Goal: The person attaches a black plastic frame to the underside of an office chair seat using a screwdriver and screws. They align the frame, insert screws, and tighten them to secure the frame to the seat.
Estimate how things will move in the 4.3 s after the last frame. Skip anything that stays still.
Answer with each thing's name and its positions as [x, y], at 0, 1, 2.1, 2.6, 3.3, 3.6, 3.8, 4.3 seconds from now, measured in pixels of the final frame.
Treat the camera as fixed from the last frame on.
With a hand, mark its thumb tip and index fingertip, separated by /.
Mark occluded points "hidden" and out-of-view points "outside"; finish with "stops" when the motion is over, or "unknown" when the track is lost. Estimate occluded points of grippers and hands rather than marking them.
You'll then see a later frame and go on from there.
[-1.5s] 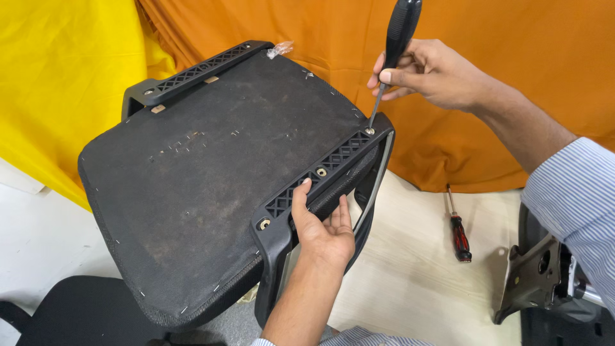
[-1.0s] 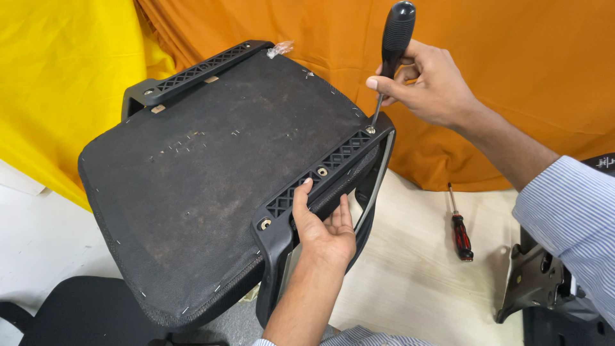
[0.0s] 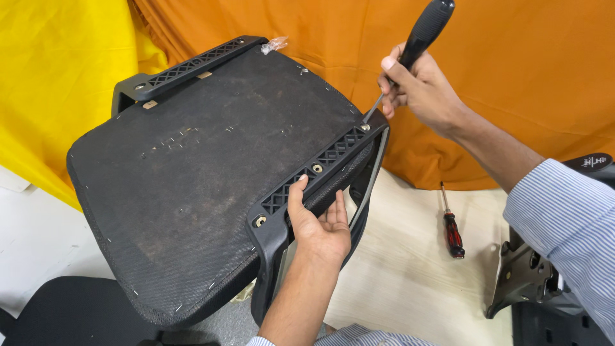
black-handled screwdriver: [410, 54] [408, 56] [391, 52] [392, 52] [383, 57] [410, 56] [389, 61] [389, 65]
right hand: [385, 60]/[389, 61] [400, 71]/[388, 78] [387, 72]/[374, 76] [385, 75]/[373, 79] [367, 84]/[370, 78] [390, 76]/[384, 73] [376, 90]/[370, 84] [369, 93]/[372, 88]

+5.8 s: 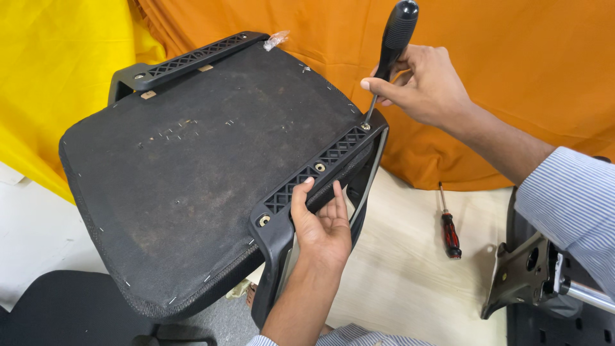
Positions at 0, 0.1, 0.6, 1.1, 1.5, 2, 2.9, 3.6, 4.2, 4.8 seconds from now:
black-handled screwdriver: [388, 57] [391, 58] [405, 49] [392, 47] [388, 47] [415, 130] [393, 125] [380, 137] [383, 231] [385, 226]
black office chair seat: [207, 175] [207, 175] [207, 175] [207, 175] [207, 175] [206, 172] [224, 146] [211, 133] [196, 128] [206, 134]
black plastic armrest frame: [305, 180] [305, 180] [304, 178] [303, 181] [303, 179] [304, 176] [324, 157] [324, 159] [298, 167] [297, 162]
small metal screw: [366, 126] [366, 127] [366, 124] [365, 126] [364, 124] [367, 102] stops
left hand: [310, 177]/[320, 183] [311, 177]/[321, 185] [308, 176]/[320, 182] [308, 178]/[320, 183] [310, 179]/[320, 185] [308, 175]/[322, 179] [339, 164]/[323, 123] [320, 178]/[311, 129] [301, 182]/[310, 153] [289, 181]/[303, 159]
right hand: [367, 84]/[379, 79] [368, 84]/[382, 80] [379, 67]/[385, 65] [381, 69]/[370, 74] [373, 72]/[372, 73] [396, 126]/[397, 139] [363, 115]/[368, 128] [373, 111]/[372, 132] [359, 231]/[357, 235] [371, 229]/[393, 233]

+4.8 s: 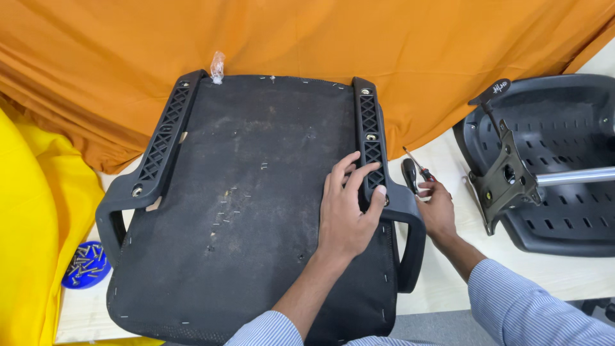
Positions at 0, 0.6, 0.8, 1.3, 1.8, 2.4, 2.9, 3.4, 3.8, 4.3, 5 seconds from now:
black-handled screwdriver: [413, 187] [416, 158] stops
black office chair seat: [261, 192] [279, 198] [275, 197] [267, 194] [270, 198] [280, 201] stops
left hand: [382, 190]/[375, 165] [391, 188]/[380, 164] [386, 189]/[376, 164] [382, 194]/[373, 158] [377, 192]/[375, 162] [372, 188]/[370, 172] [375, 189]/[369, 168] [372, 191]/[371, 170] [368, 189]/[371, 169] [369, 185]/[369, 166] [373, 188]/[367, 160]
right hand: [409, 195]/[424, 189] [403, 173]/[368, 195] [396, 172]/[363, 184] [387, 186]/[371, 198] [382, 187]/[368, 196] [383, 187]/[368, 197] [384, 187]/[370, 195] [377, 185]/[366, 198] [375, 183]/[367, 195] stops

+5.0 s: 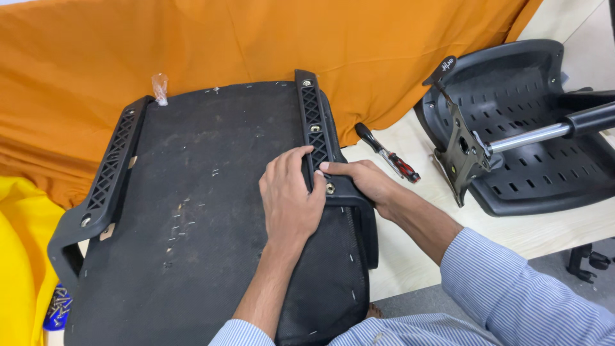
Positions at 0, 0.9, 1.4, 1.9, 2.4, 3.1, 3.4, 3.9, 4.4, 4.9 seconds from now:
black office chair seat: [219, 202] [217, 204] [214, 198] [222, 185] [217, 189] [219, 188] [221, 187] [219, 186] [206, 187] [201, 209]
black plastic armrest frame: [321, 158] [314, 156] [311, 151] [308, 141] [300, 141] [301, 145] [304, 142] [302, 139] [302, 140] [301, 164]
left hand: [318, 175]/[308, 148] [328, 195]/[296, 163] [178, 139]/[168, 120] [101, 138]/[129, 173] [102, 141]/[136, 168] [101, 138]/[104, 168] [102, 140]/[108, 168] [100, 136]/[112, 166] [88, 141]/[78, 136] [154, 173]/[157, 161]
right hand: [324, 167]/[321, 183] [330, 155]/[321, 168] [327, 154]/[320, 171] [330, 149]/[323, 165] [327, 145]/[322, 161] [328, 150]/[325, 168] [331, 143]/[327, 158] [333, 139]/[327, 159] [341, 122]/[334, 151] [335, 124]/[335, 143]

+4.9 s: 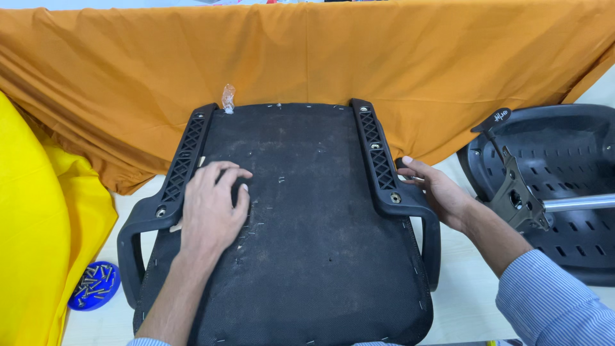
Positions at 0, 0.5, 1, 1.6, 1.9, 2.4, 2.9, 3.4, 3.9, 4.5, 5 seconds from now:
left hand: [243, 188]/[245, 177] [265, 210]/[261, 190] [236, 232]/[236, 227] [196, 229]/[199, 238] [128, 245]/[127, 237] [88, 317]/[91, 307] [110, 256]/[111, 246] [153, 192]/[149, 179] [86, 298]/[82, 296] [90, 310]/[84, 312] [189, 193]/[188, 185]
right hand: [407, 160]/[396, 177] [363, 183]/[369, 167] [286, 227]/[290, 218] [230, 225]/[254, 237] [195, 241]/[209, 237] [199, 236]/[208, 232] [208, 222]/[214, 220] [235, 219]/[235, 217] [234, 227]/[237, 225] [239, 226]/[243, 222] [242, 210]/[244, 203]

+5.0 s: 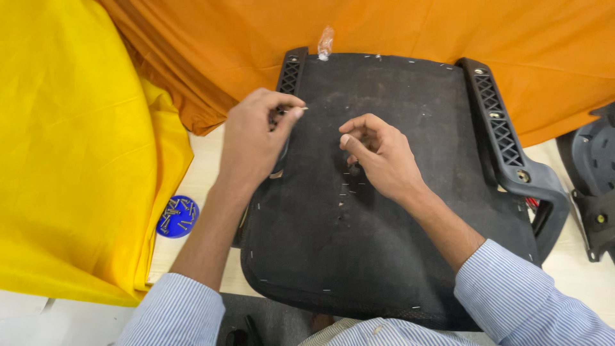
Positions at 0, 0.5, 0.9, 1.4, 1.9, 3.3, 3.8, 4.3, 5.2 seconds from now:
black plastic armrest frame: [507, 147] [490, 140] [494, 142] [495, 137] [497, 139] [496, 124] [493, 133] [492, 135] [497, 139]
small metal screw: [303, 109] [456, 156] [488, 155] [488, 158] [495, 162] hidden [511, 167] [502, 168] [489, 170]
left hand: [298, 113]/[296, 105] [461, 155]/[463, 139] [499, 158]/[493, 150] [496, 163]/[497, 151] [498, 168]/[499, 158] [522, 163]/[533, 159] [523, 169]/[523, 158] [518, 172]/[524, 164] [520, 185]/[499, 133]
right hand: [344, 140]/[343, 134] [503, 139]/[505, 144] [505, 180]/[487, 173] [513, 167]/[487, 167] [519, 165]/[490, 161] [515, 163]/[488, 168] [513, 164]/[488, 168] [513, 164]/[487, 168] [508, 163]/[489, 170]

